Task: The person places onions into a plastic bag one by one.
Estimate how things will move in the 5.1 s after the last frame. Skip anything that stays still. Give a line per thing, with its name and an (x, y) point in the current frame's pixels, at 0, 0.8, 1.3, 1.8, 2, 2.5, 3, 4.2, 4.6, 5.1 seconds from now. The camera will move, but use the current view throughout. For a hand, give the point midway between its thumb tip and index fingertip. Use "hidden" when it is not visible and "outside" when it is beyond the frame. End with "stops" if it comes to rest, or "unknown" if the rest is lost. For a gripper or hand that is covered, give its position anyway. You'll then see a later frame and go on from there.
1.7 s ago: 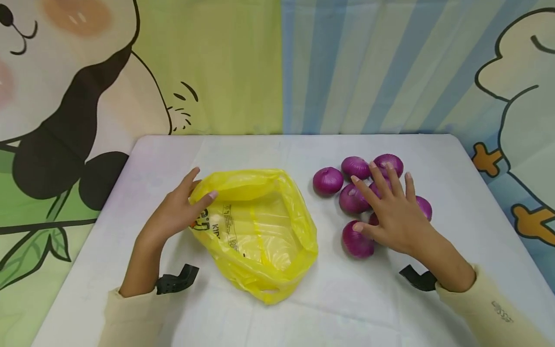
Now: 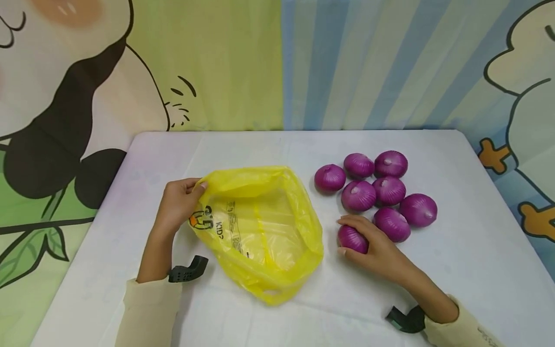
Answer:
yellow plastic bag: (258, 232) (261, 232) (263, 233) (264, 235) (265, 234) (265, 236) (269, 239) (271, 243) stops
purple onion: (353, 241) (354, 228) (351, 202) (329, 191) (320, 187) (290, 181) (292, 169) (256, 215) stops
left hand: (204, 182) (207, 184) (210, 184) (211, 185) (212, 184) (214, 185) (218, 186) (223, 184) stops
right hand: (337, 238) (339, 223) (337, 198) (313, 185) (303, 182) (272, 175) (275, 163) (239, 217) stops

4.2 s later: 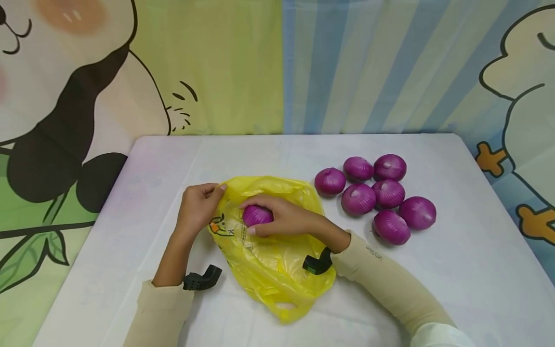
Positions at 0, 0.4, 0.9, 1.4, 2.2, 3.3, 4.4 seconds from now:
right hand: (241, 220) (242, 219) (244, 222) (243, 223) (258, 216) (314, 206) (398, 205)

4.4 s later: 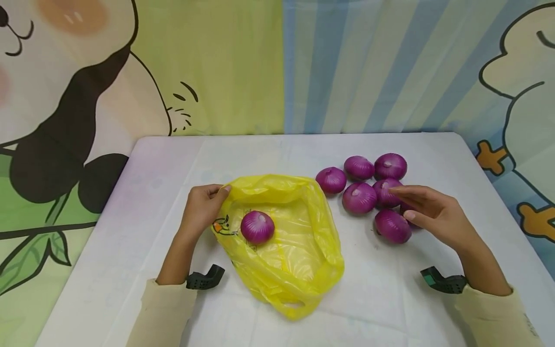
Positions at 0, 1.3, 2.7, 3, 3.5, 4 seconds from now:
purple onion: (393, 227) (391, 225) (379, 214) (363, 208) (351, 204) (329, 201)
right hand: (399, 203) (379, 225) (367, 214) (354, 208) (341, 204) (318, 203)

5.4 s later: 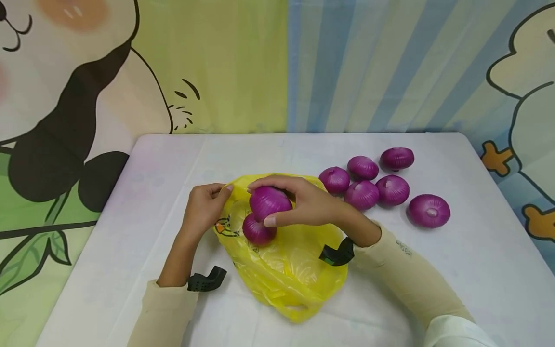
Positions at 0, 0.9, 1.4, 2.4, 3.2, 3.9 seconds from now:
purple onion: (271, 205) (274, 222) (271, 222) (273, 227) stops
right hand: (254, 207) (257, 225) (257, 223) (259, 232) (259, 227) (266, 225)

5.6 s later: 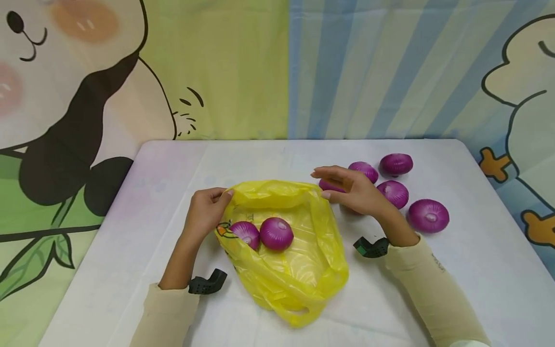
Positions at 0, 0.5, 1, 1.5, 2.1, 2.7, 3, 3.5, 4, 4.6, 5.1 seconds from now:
purple onion: (428, 216) (428, 216) (428, 216) (428, 216) (428, 216) (426, 217) (426, 217) (424, 210) (421, 203) (410, 199) (392, 200)
right hand: (318, 184) (343, 186) (376, 190) (413, 193) (426, 199) (418, 205) (417, 206) (415, 199) (412, 193) (401, 188) (383, 191)

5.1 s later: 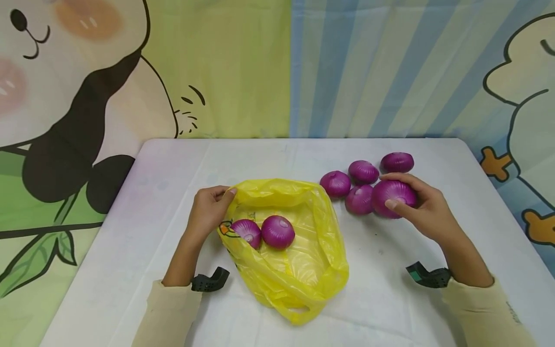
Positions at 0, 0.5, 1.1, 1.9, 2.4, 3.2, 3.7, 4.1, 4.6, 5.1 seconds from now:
purple onion: (395, 199) (371, 202) (344, 198) (308, 193) (288, 200) (278, 210) (279, 209) (287, 204) stops
right hand: (384, 189) (361, 195) (333, 191) (296, 189) (274, 197) (263, 207) (270, 203) (281, 198) (297, 189) (320, 177)

